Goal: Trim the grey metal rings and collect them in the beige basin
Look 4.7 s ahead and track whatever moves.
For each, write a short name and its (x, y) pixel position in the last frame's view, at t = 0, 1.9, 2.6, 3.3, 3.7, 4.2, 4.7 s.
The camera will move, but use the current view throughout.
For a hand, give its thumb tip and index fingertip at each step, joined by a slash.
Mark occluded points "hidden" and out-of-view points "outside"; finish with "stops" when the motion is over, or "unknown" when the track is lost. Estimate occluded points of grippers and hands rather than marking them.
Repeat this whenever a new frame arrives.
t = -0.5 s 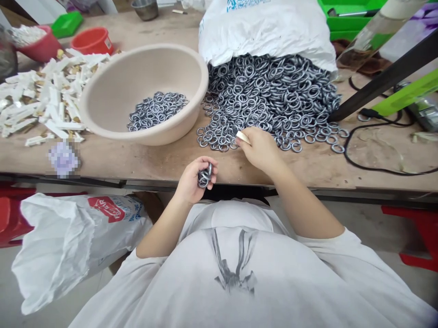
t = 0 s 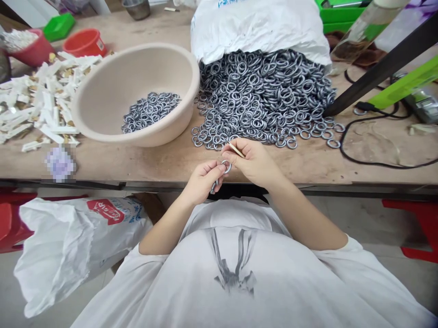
small white trimming blade: (236, 149) (220, 138) (233, 149) (221, 140) (217, 137) (225, 156) (219, 171)
handful of grey metal rings: (215, 185) (125, 76) hidden hidden hidden hidden hidden
grey metal ring: hidden hidden (220, 161) (226, 177) (204, 165) hidden hidden
left hand: (228, 164)/(223, 174) (141, 81)/(132, 83) (223, 152)/(221, 167) (227, 168)/(222, 185) (206, 160)/(209, 157) (218, 155)/(216, 164) (218, 160)/(215, 171)
right hand: (221, 155)/(224, 157) (217, 141)/(217, 134) (219, 150)/(225, 150) (228, 144)/(233, 160) (222, 135)/(221, 137) (211, 161)/(214, 157) (218, 172)/(234, 181)

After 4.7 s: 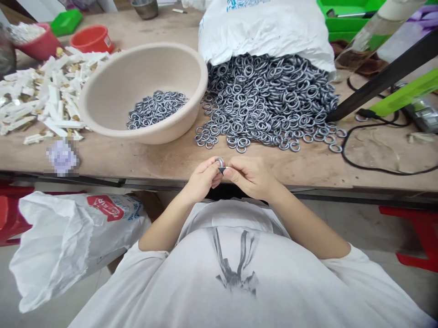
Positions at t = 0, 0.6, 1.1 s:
small white trimming blade: (224, 169) (219, 149) (216, 138)
grey metal ring: (221, 164) (232, 184) (193, 162)
left hand: (224, 159)/(219, 170) (235, 179)/(227, 191) (199, 157)/(197, 159)
right hand: (224, 171)/(238, 180) (230, 150)/(241, 164) (213, 145)/(216, 138)

